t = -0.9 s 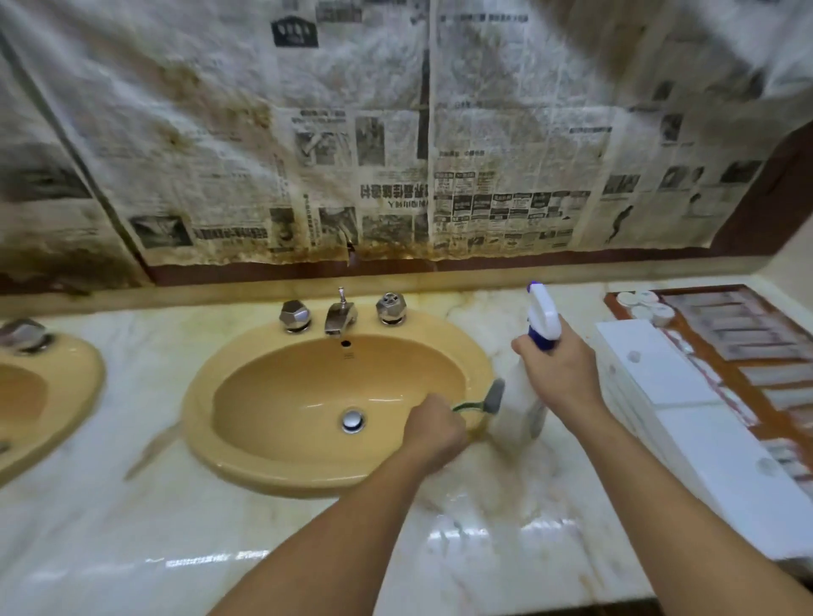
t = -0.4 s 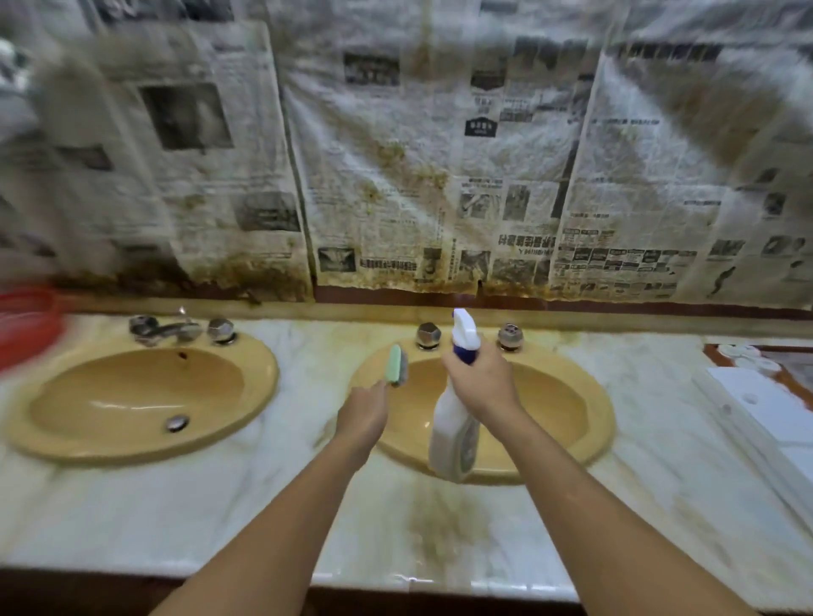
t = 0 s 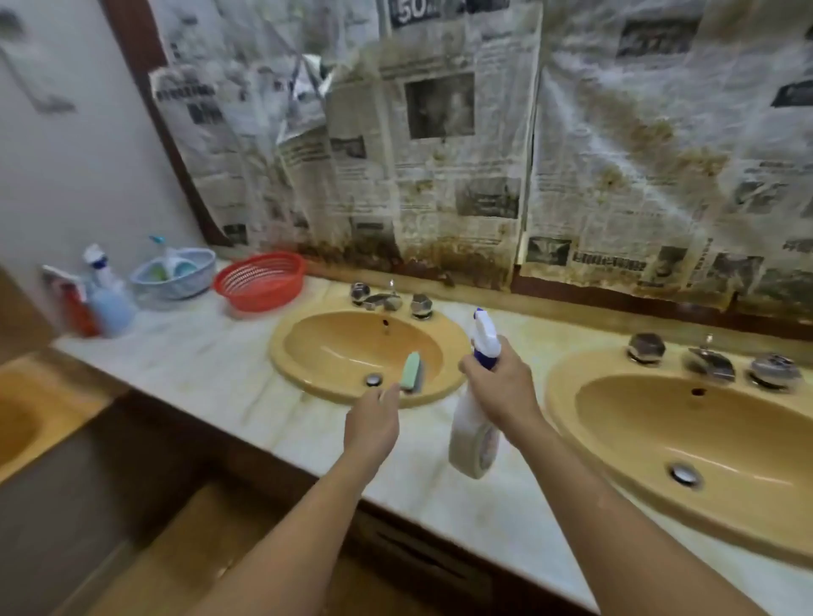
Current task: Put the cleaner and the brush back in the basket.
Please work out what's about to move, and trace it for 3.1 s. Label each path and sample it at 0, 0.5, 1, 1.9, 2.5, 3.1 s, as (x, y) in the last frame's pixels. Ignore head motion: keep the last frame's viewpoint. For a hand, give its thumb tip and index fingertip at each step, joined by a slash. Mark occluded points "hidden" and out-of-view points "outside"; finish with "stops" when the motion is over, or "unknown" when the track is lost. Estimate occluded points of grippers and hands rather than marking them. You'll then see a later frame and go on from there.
white spray bottle with purple collar: (478, 400) (301, 366) (219, 307) (228, 240) (253, 266) (260, 266)
light green scrub brush: (409, 377) (249, 348) (160, 291) (204, 262) (242, 275) (242, 276)
left hand: (389, 383)/(396, 408) (238, 354)/(240, 364) (147, 295)/(152, 303) (197, 262)/(201, 271) (235, 276)/(239, 278) (240, 284)/(238, 280)
right hand: (467, 361)/(473, 357) (284, 332)/(291, 329) (206, 281)/(211, 279) (220, 225)/(232, 233) (243, 270)/(256, 260) (246, 277)/(275, 257)

